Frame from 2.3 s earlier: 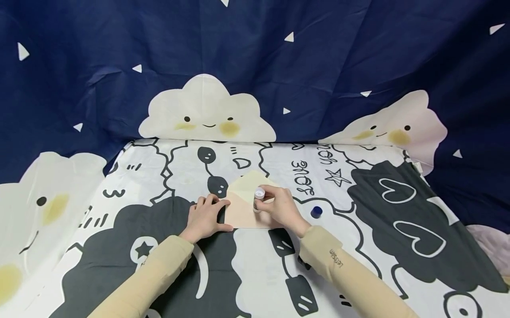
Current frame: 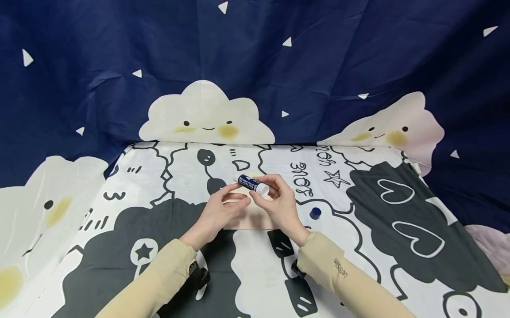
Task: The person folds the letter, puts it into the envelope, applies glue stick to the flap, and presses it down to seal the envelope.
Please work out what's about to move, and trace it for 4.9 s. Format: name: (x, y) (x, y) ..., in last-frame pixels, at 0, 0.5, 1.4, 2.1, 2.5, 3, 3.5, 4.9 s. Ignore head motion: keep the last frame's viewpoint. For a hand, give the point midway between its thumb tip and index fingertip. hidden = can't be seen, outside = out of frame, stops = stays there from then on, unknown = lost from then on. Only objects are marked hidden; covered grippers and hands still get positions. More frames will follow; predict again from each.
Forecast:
left hand: (252, 191) (251, 181) (248, 177) (253, 173) stops

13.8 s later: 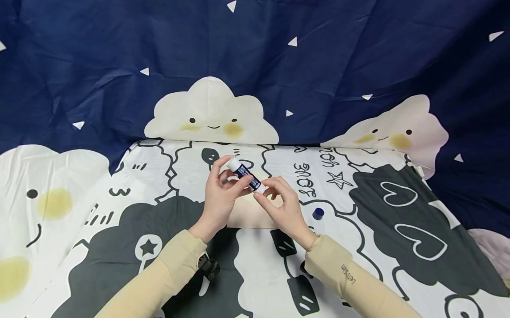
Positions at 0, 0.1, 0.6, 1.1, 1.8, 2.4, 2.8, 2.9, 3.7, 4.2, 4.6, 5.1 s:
blue and white glue stick: (247, 177) (247, 177) (248, 177) (249, 176) (249, 179) (249, 182) (245, 186) (245, 187) (245, 190) (247, 193) stops
dark blue glue stick cap: (318, 214) (318, 214) (318, 214) (318, 214) (318, 214) (318, 214) (320, 213) (320, 212) (306, 195) (280, 184) (275, 183) (270, 184)
left hand: (249, 166) (249, 166) (250, 166) (252, 166) (259, 172) (260, 178) (260, 181) (260, 181) (259, 182) (257, 190) stops
right hand: (263, 190) (263, 191) (263, 190) (264, 191) (303, 196) (319, 205) (319, 208) (319, 209) (308, 193) (285, 181) (280, 179) (275, 180)

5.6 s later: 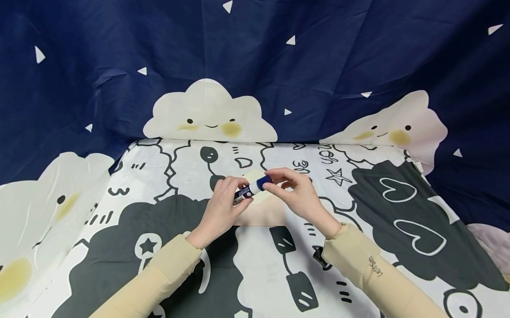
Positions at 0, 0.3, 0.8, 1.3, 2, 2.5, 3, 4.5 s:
blue and white glue stick: (245, 193) (244, 193) (245, 193) (243, 196) (244, 197) (245, 198) (247, 192) (259, 191)
dark blue glue stick cap: (264, 183) (264, 184) (263, 186) (265, 191) (263, 193) (264, 194) (265, 186) (278, 184)
right hand: (271, 180) (271, 182) (271, 185) (272, 192) (270, 193) (271, 194) (270, 186) (275, 188)

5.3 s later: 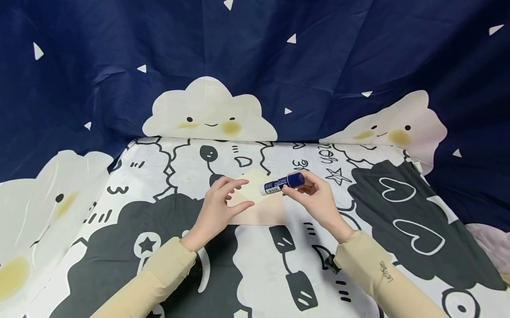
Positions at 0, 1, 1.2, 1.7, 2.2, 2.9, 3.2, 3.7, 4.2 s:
blue and white glue stick: (277, 185) (293, 181) (297, 181) (300, 181) (304, 181) (309, 184) (311, 186) stops
dark blue glue stick cap: (296, 180) (310, 177) (313, 176) (315, 176) (318, 177) (323, 180) (324, 181) stops
left hand: (257, 194) (254, 194) (254, 194) (252, 194) (251, 194) (251, 198) stops
right hand: (292, 184) (306, 181) (308, 180) (312, 181) (316, 182) (321, 185) (322, 187) stops

